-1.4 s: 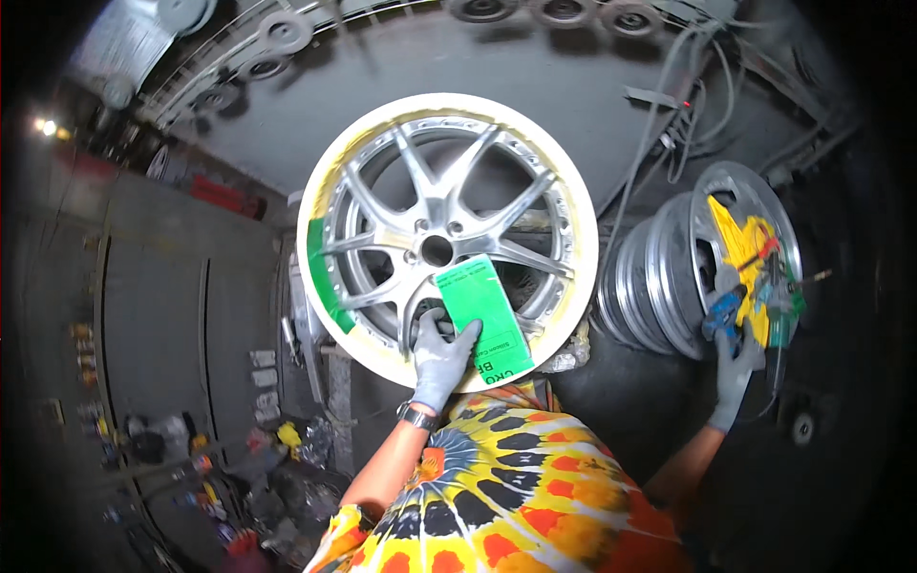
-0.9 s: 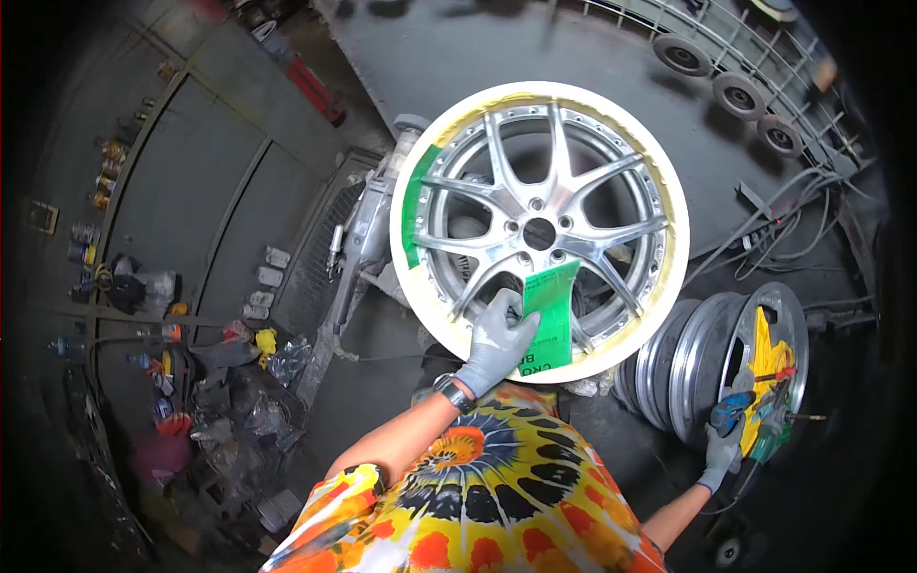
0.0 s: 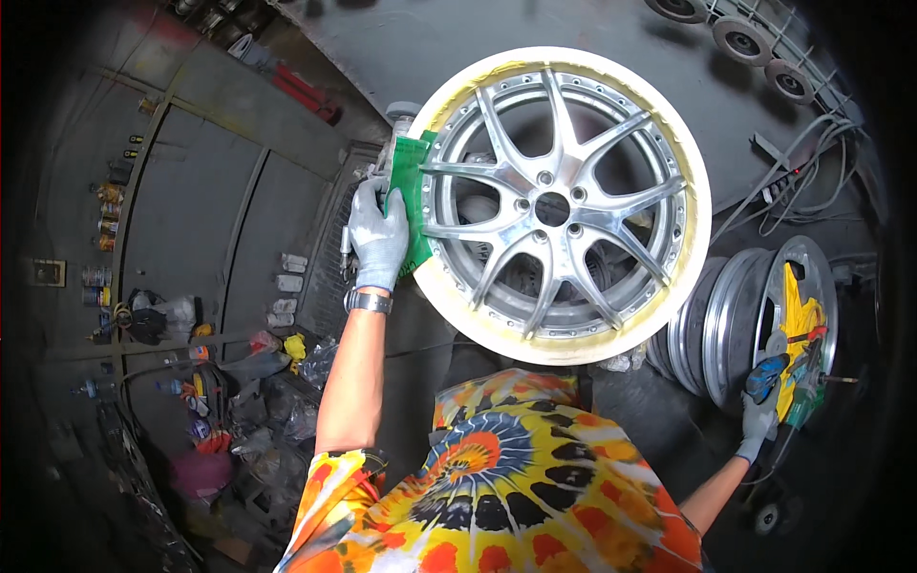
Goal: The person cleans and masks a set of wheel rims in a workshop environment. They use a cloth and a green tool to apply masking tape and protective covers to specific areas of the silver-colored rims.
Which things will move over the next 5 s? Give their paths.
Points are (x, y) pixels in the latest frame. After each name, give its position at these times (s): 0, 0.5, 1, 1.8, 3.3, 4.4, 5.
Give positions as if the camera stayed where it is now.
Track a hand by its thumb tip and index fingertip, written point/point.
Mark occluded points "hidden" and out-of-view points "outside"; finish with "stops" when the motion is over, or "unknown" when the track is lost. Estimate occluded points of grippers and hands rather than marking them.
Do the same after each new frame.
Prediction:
green sandpaper sheet with black print: (407, 201) (410, 204) (393, 214) (533, 302) (403, 193) (405, 180) (403, 180)
left hand: (395, 187)/(385, 182) (397, 192)/(387, 185) (360, 197)/(358, 194) (490, 284)/(501, 247) (404, 197)/(392, 180) (404, 207)/(387, 200) (407, 206)/(389, 199)
right hand: (747, 393)/(778, 375) (746, 391)/(778, 374) (747, 395)/(779, 374) (581, 252)/(582, 230) (552, 318)/(546, 309) (559, 309)/(553, 305) (564, 304)/(556, 302)

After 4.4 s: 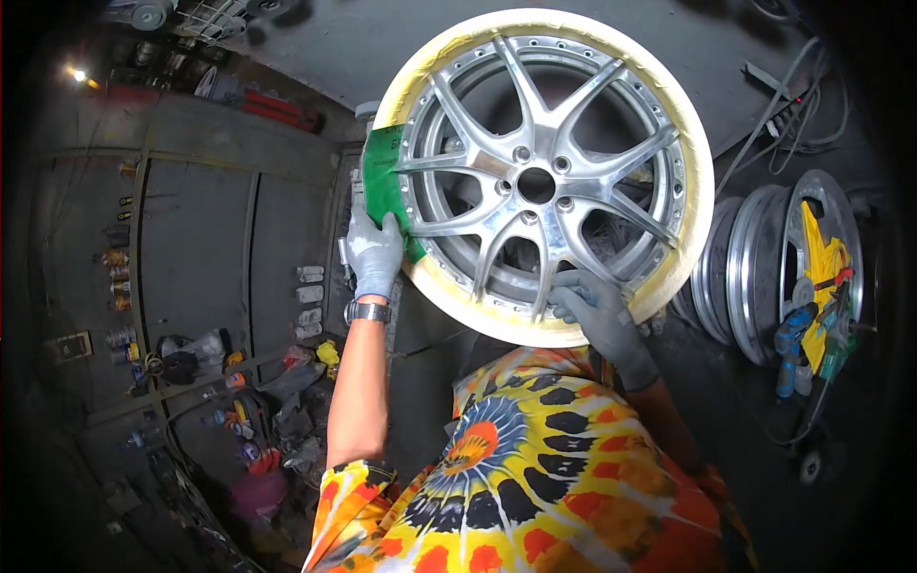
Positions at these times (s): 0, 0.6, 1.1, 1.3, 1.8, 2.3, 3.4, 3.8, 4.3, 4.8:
left hand: (389, 211)/(371, 207) (392, 209)/(372, 206) (380, 189)/(362, 183) (379, 190)/(364, 171) (383, 191)/(373, 167) (385, 191)/(376, 171) (406, 232)/(408, 242) (407, 224)/(401, 233) (387, 230)/(364, 220) (362, 245)/(337, 237)
right hand: (561, 291)/(555, 286) (566, 285)/(558, 283) (513, 295)/(500, 268) (425, 262)/(411, 206) (402, 237)/(401, 185) (409, 254)/(404, 213) (415, 221)/(404, 209) (409, 206)/(400, 182) (553, 246)/(547, 205) (774, 348)/(811, 330)

